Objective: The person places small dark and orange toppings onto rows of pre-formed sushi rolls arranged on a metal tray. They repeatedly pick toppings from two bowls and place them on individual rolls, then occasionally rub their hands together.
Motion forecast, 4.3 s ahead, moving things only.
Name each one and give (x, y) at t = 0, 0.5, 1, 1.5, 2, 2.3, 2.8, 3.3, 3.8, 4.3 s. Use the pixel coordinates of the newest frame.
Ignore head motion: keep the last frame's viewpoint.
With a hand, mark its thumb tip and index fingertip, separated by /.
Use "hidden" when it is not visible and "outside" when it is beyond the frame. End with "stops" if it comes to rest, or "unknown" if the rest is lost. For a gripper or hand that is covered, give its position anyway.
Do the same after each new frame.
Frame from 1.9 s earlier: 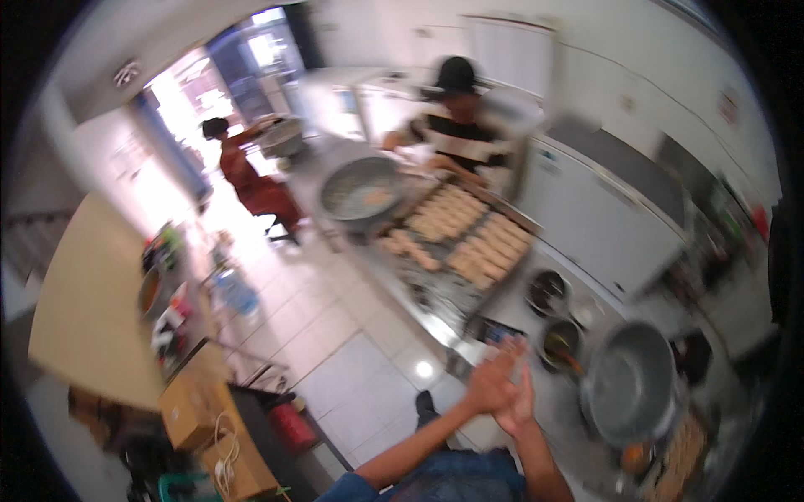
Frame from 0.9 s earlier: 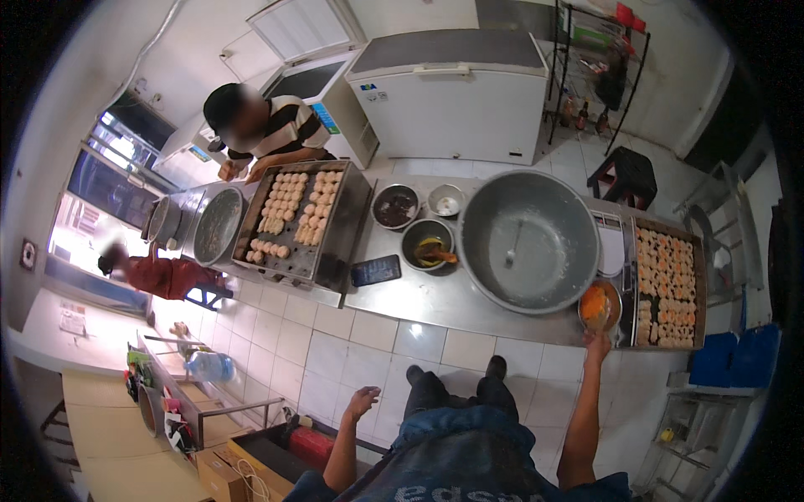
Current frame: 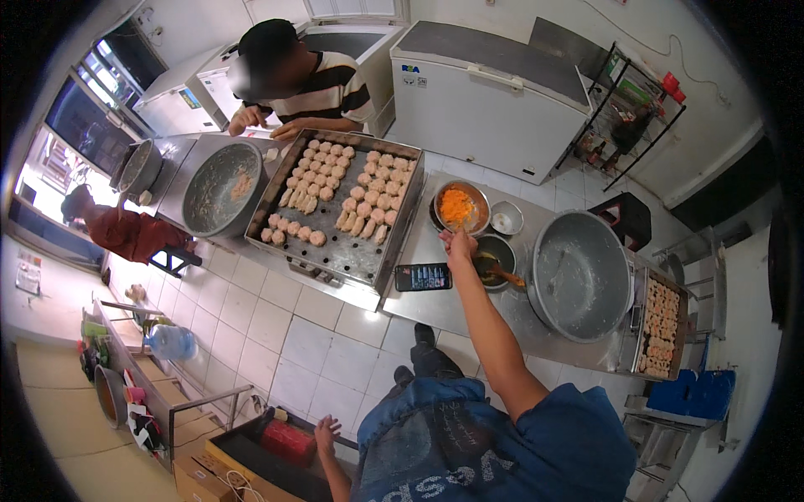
left hand: (330, 417)/(331, 416) (330, 404)/(333, 406) (337, 395)/(338, 396) (351, 414)/(353, 416) (350, 401)/(350, 400) (356, 397)/(355, 396) (420, 409)/(415, 408) (505, 425)/(495, 424) (512, 431)/(502, 431) (520, 439)/(511, 439)
right hand: (456, 225)/(449, 230) (494, 220)/(494, 214) (497, 230)/(496, 227) (503, 230)/(505, 232) (520, 203)/(518, 205) (580, 235)/(575, 226) (653, 308)/(651, 302) (648, 329)/(644, 326) (635, 318)/(634, 318) (636, 312)/(635, 313)

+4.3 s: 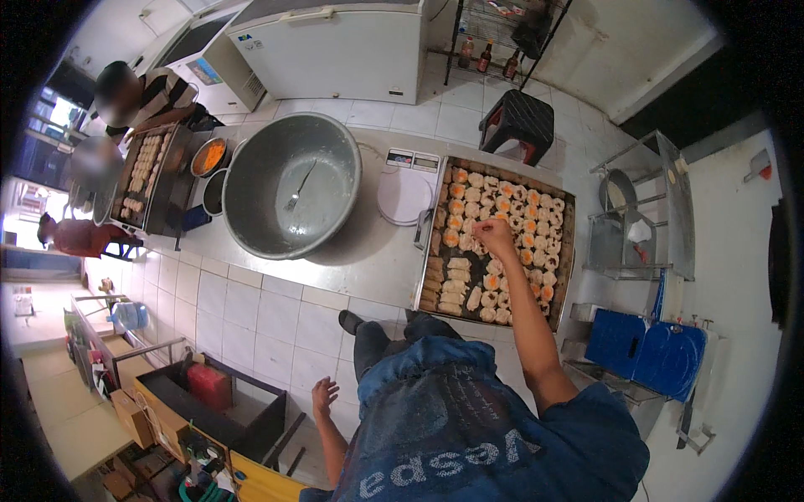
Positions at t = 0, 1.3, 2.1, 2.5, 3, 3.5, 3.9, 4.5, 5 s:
left hand: (327, 377)/(329, 377) (340, 396)/(342, 395) (343, 398)/(345, 398) (349, 400)/(351, 400) (345, 397)/(347, 397) (345, 401)/(346, 401) (344, 402)/(345, 402) (341, 403)/(342, 402) (339, 397)/(340, 398)
right hand: (473, 228)/(475, 230) (492, 193)/(488, 189) (485, 188)/(483, 185) (497, 182)/(493, 175) (495, 176)/(493, 170) (483, 174)/(485, 170) (483, 176)/(483, 171) (486, 179)/(488, 173) (480, 214)/(480, 205)

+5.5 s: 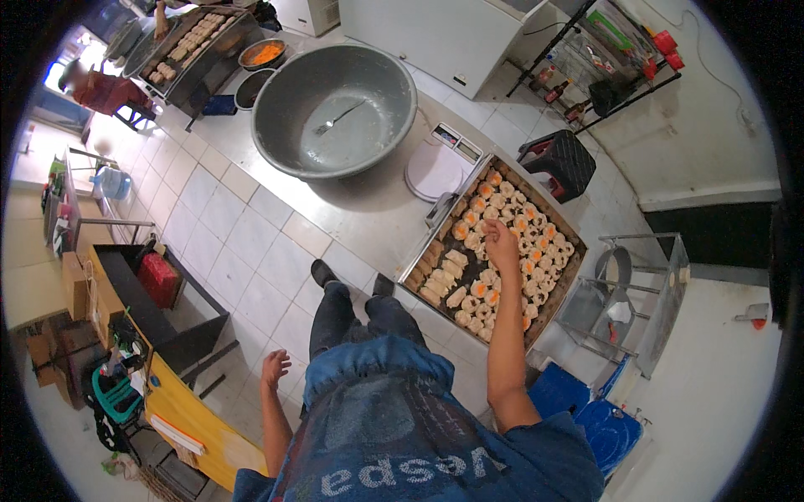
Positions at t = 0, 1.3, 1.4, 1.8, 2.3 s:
left hand: (283, 349)/(284, 350) (230, 357)/(217, 337) (235, 348)/(222, 331) (306, 344)/(305, 329) (420, 210)/(410, 200)
right hand: (493, 232)/(492, 221) (233, 377)/(221, 386) (239, 370)/(223, 385) (544, 284)/(528, 272) (563, 295)/(554, 295)

